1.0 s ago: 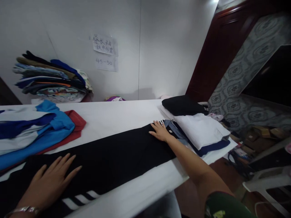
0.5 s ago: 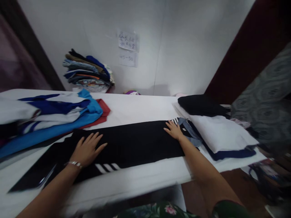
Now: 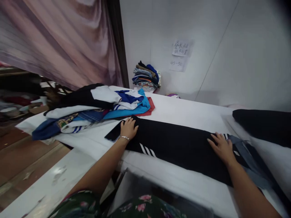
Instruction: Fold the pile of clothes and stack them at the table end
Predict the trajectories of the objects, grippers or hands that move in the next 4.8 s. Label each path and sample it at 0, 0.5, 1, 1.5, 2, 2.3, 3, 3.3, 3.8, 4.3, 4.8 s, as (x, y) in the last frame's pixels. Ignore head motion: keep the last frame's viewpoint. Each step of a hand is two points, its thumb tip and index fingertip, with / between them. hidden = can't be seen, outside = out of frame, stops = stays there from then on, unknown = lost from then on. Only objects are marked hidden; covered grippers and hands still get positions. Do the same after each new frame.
black garment with white stripes: (175, 144) (175, 144) (175, 144) (175, 144) (176, 144) (179, 145) (179, 141) (189, 140) (190, 142) (202, 154) (210, 149)
left hand: (137, 125)/(136, 121) (129, 123)/(130, 121) (129, 137)/(133, 137) (135, 123)/(129, 118) (135, 124)/(134, 115) (136, 120)/(131, 110) (135, 120)/(133, 108) (146, 109)/(145, 96) (214, 117)/(210, 97) (258, 140)/(239, 124) (204, 151)/(209, 143)
right hand: (209, 140)/(210, 135) (187, 153)/(185, 143) (182, 160)/(177, 148) (182, 159)/(177, 147) (181, 159)/(176, 147) (181, 158)/(177, 147) (171, 151)/(170, 139) (171, 148)/(171, 135) (208, 128)/(196, 122) (256, 148)/(234, 138) (263, 148)/(240, 144)

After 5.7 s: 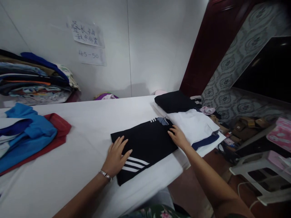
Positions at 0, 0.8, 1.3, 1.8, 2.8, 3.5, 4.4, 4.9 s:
black garment with white stripes: (145, 145) (143, 146) (143, 145) (123, 156) (124, 156) (127, 154) stops
left hand: (130, 149)/(128, 139) (124, 147)/(119, 138) (125, 140)/(117, 136) (103, 148)/(100, 143) (106, 151)/(97, 141) (124, 146)/(117, 137) (123, 144)/(118, 136) (122, 166)/(118, 152)
right hand: (168, 131)/(168, 128) (169, 130)/(169, 131) (169, 131)/(169, 129) (155, 137)/(156, 135) (136, 137)/(137, 127) (138, 133)/(140, 125) (155, 141)/(155, 133) (155, 141)/(155, 134)

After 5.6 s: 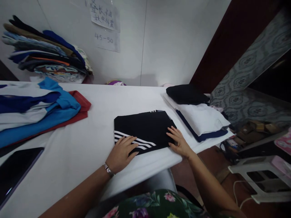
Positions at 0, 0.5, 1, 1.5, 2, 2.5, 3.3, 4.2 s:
left hand: (137, 151)/(139, 146) (136, 146)/(138, 145) (139, 153)/(138, 147) (133, 150)/(137, 153) (133, 152)/(137, 154) (132, 156)/(136, 154) (131, 154)/(135, 155) (125, 135)/(123, 130)
right hand: (169, 143)/(166, 133) (170, 140)/(166, 133) (171, 139)/(166, 135) (173, 142)/(168, 140) (150, 143)/(148, 133) (140, 129)/(139, 120) (155, 120)/(156, 115) (178, 133)/(179, 129)

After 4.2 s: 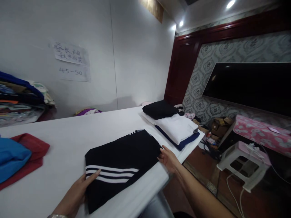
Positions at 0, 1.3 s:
black garment with white stripes: (124, 162) (116, 168)
left hand: (101, 172)/(99, 167) (95, 179)/(101, 172)
right hand: (160, 149)/(160, 145) (146, 153)/(139, 153)

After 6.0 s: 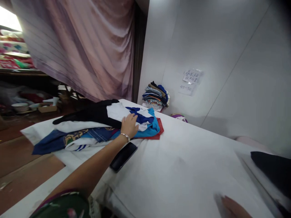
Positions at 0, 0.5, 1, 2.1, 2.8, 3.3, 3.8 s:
white hoodie with black sleeves: (99, 116) (91, 114) (113, 87) (173, 150) (168, 147) (178, 160) (182, 159)
left hand: (138, 125)/(138, 116) (116, 109)/(116, 111) (130, 65)/(132, 68) (173, 143)/(169, 134) (186, 153)/(184, 150) outside (203, 156)/(207, 155)

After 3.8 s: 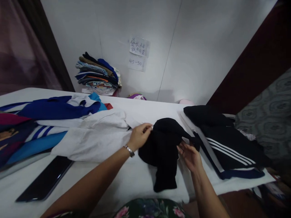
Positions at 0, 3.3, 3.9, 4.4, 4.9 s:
white hoodie with black sleeves: (132, 140) (145, 128) (148, 151) stops
left hand: (151, 128)/(154, 126) (117, 133)/(116, 134) unknown
right hand: (187, 143)/(187, 141) (179, 141)/(181, 135) (200, 172)/(194, 162) (170, 127)/(167, 125) unknown

